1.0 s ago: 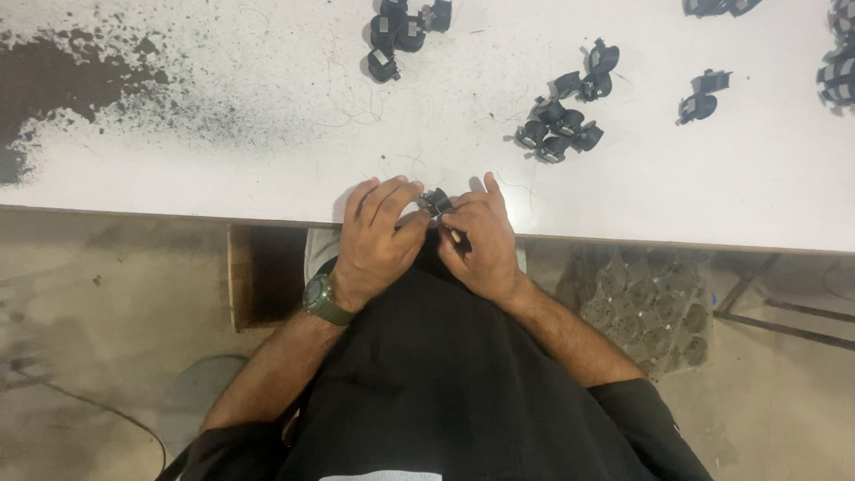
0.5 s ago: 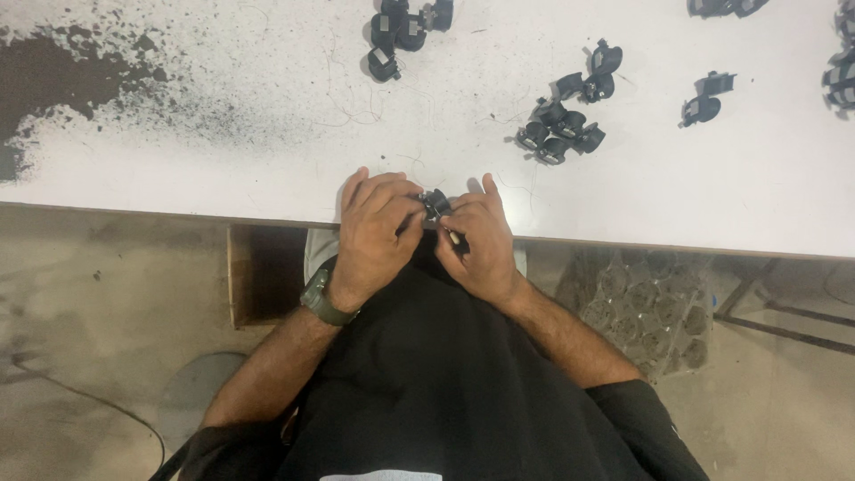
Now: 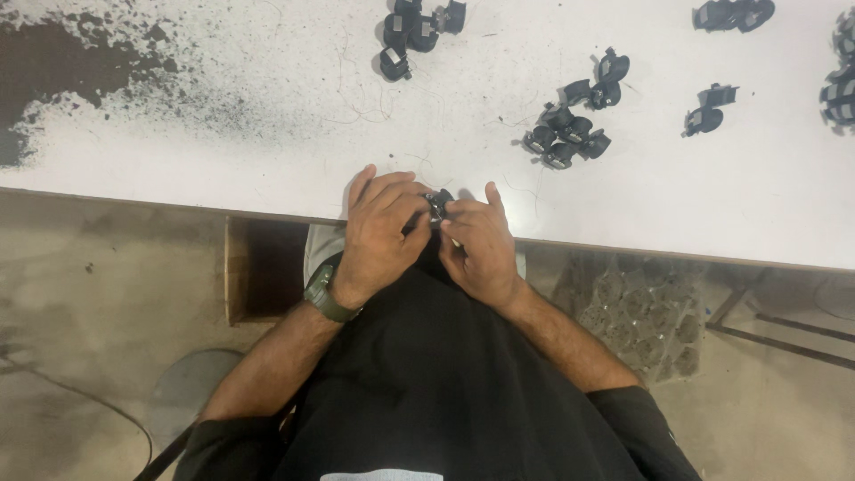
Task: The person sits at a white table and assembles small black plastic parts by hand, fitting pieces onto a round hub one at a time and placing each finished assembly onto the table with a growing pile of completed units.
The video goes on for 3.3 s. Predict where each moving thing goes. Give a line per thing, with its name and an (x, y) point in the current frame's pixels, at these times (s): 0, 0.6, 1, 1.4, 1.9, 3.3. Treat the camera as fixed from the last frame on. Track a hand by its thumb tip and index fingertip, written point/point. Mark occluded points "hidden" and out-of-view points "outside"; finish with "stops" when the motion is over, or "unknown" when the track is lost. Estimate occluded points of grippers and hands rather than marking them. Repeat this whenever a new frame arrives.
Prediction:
black round plastic part: (438, 204) (437, 200) (440, 213) (442, 213) (439, 214) (532, 150)
black round plastic part: (394, 63) (394, 63) (394, 63) (394, 63) (394, 63) (416, 168)
small yellow-handled tool: (454, 242) (458, 215) (460, 196) (460, 197) (467, 198) (484, 184)
left hand: (423, 215)/(425, 209) (418, 209)/(433, 181) (421, 216)/(421, 207) (424, 231)/(427, 223) (418, 222)/(411, 221) (422, 178)/(427, 157)
right hand: (446, 227)/(448, 229) (444, 218)/(451, 190) (443, 232)/(450, 208) (441, 237)/(451, 208) (447, 236)/(456, 209) (468, 216)/(472, 187)

